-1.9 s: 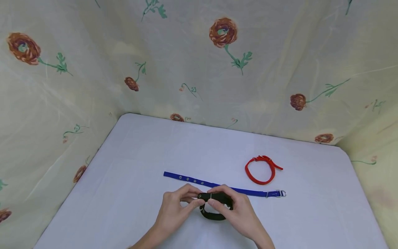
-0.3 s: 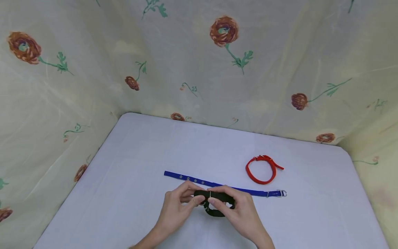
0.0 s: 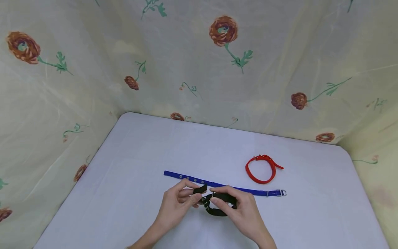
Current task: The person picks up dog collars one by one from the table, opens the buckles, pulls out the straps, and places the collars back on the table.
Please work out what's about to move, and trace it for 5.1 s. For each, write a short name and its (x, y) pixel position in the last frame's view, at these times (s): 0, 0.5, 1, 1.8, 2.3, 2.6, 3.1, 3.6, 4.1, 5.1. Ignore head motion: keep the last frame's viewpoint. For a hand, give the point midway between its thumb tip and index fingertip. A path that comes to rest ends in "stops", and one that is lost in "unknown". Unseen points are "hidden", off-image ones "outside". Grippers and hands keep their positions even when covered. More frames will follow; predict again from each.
black dog collar: (217, 202) (217, 202) (216, 203) (211, 202) (204, 201) (207, 201) (209, 202) (210, 204) (208, 207) (208, 215)
left hand: (208, 187) (206, 185) (203, 181) (212, 190) (211, 190) (216, 196) (216, 201) (218, 201) (220, 196) (218, 192)

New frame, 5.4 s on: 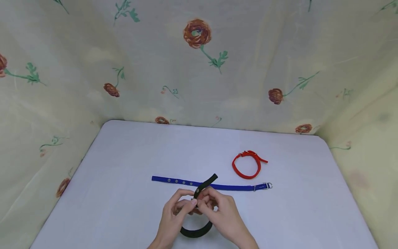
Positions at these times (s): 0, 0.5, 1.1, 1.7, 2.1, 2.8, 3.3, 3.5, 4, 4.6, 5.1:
left hand: (205, 191) (204, 191) (206, 192) (205, 190) (205, 194) (204, 197) (201, 199) (205, 197) stops
right hand: (204, 195) (204, 197) (207, 198) (207, 198) (212, 194) stops

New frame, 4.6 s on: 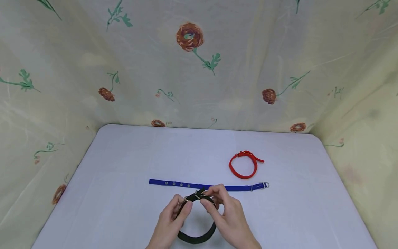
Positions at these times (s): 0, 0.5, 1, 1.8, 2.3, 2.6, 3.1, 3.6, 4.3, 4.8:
black dog collar: (197, 219) (199, 219) (198, 220) (198, 221) (200, 226) (204, 226) (210, 214) (212, 201) (212, 199) (212, 197)
left hand: (198, 199) (201, 200) (201, 197) (198, 199) (194, 195) (185, 192) (169, 183) (164, 185) (166, 190) (169, 188)
right hand: (210, 192) (211, 193) (209, 195) (213, 192) (223, 188) (235, 183) (266, 175) (277, 178) (272, 187) (271, 187)

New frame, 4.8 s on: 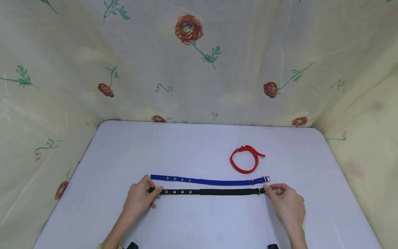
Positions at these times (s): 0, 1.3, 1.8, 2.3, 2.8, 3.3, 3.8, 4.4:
red dog collar: (244, 159) (244, 159) (244, 159) (244, 159) (244, 159) (243, 160) (244, 158) (232, 174)
left hand: (170, 183) (168, 179) (186, 177) (204, 166) (225, 149) (234, 151) (235, 150) (228, 162)
right hand: (272, 182) (272, 183) (273, 183) (275, 174) (264, 162) (260, 159) (261, 156) (248, 165)

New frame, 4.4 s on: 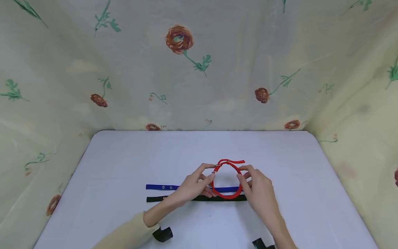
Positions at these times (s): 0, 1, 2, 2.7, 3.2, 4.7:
red dog collar: (227, 179) (209, 219) (206, 224) (211, 223) (213, 219) (213, 220)
left hand: (223, 167) (206, 197) (211, 203) (209, 201) (202, 199) (207, 200)
right hand: (243, 169) (220, 202) (209, 204) stops

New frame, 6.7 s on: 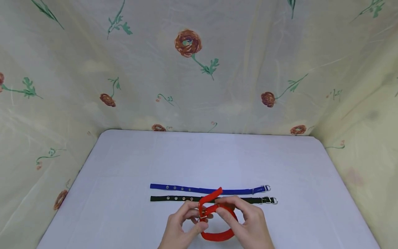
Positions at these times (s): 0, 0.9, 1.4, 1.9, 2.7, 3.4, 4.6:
red dog collar: (217, 219) (209, 214) (210, 213) (213, 212) (206, 218) (208, 220) (209, 215)
right hand: (222, 198) (212, 203) (215, 201) (222, 197) (213, 201) (212, 202) (218, 197)

